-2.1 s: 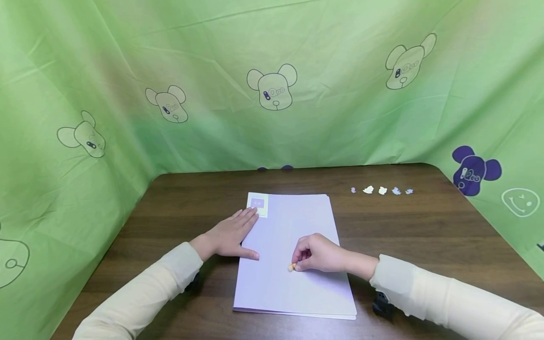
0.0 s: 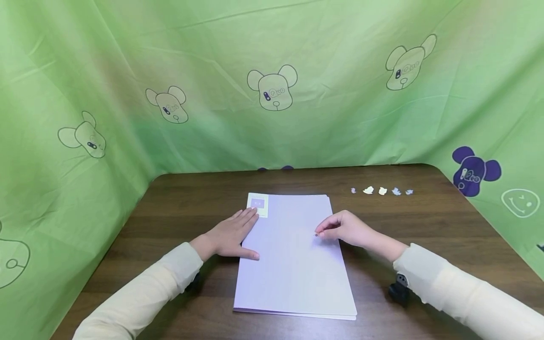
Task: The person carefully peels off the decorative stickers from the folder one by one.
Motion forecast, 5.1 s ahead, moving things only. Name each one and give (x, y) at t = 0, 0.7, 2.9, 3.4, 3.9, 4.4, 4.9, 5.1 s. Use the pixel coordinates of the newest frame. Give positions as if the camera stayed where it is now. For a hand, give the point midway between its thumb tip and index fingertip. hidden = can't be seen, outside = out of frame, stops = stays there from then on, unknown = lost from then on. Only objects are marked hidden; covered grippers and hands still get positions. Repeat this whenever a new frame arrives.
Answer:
small orange sticker with white back: (317, 235) (340, 216) hidden (420, 194) stops
right hand: (332, 235) (357, 215) unknown

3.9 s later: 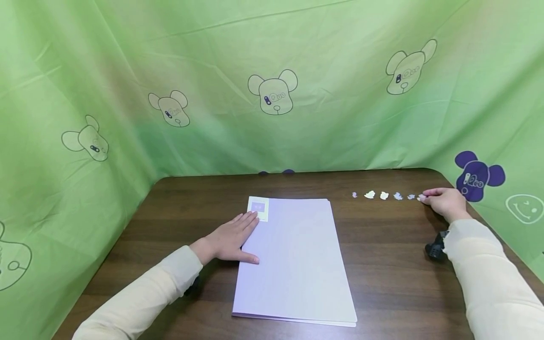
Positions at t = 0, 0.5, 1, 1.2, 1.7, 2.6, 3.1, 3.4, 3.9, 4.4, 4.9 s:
right hand: (438, 196) (439, 196) (440, 195) (442, 194) (437, 190) (389, 190) (350, 202) (335, 212) (310, 229) (293, 245) (291, 252)

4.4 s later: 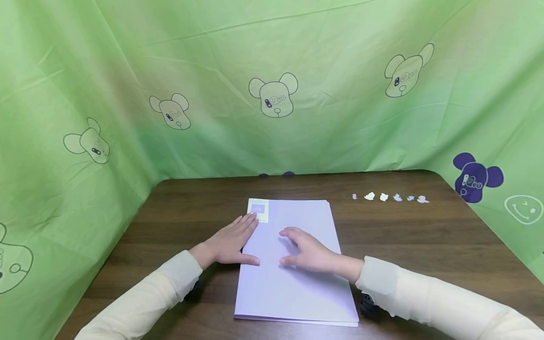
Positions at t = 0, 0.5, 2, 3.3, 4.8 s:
lavender folder: (293, 260) (293, 260) (292, 255) (299, 248) (306, 220)
left hand: (274, 239) (266, 236) (265, 222) (282, 198) (318, 193)
right hand: (294, 246) (292, 253) (290, 240) (288, 203) (326, 165)

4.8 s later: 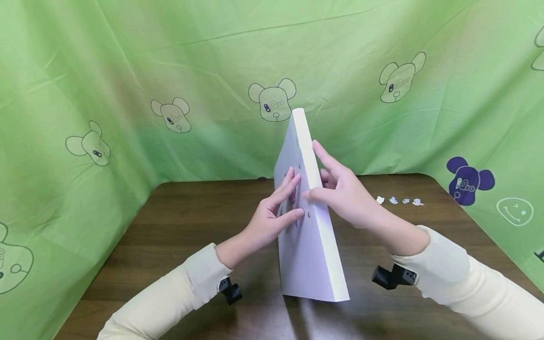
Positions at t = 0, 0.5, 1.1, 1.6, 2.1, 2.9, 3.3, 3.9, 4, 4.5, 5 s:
lavender folder: (304, 219) (292, 231) (290, 237) (289, 241) (287, 244) (290, 251) (290, 253) stops
left hand: (316, 193) (315, 207) (275, 211) (259, 219) (256, 219) (258, 229) stops
right hand: (324, 166) (336, 181) (346, 200) (347, 207) (344, 216) (344, 231) (344, 234) (344, 236) (345, 236) (345, 236) (346, 229)

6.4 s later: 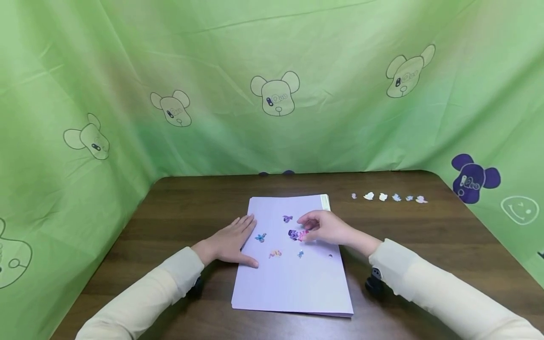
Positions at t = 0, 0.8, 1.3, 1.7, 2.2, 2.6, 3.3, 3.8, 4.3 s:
large purple and pink pony sticker: (298, 235) (298, 236) (298, 236) (299, 236) (301, 234) (301, 231) (306, 228) (311, 224) (315, 221)
right hand: (315, 231) (309, 236) (309, 239) (309, 240) (312, 240) (312, 235) (319, 230) (323, 223) (332, 220)

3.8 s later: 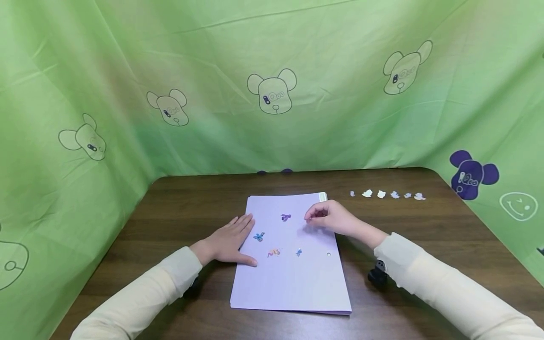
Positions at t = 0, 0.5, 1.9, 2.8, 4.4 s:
large purple and pink pony sticker: (309, 222) (313, 220) (350, 207) stops
right hand: (321, 221) (330, 218) (367, 205) stops

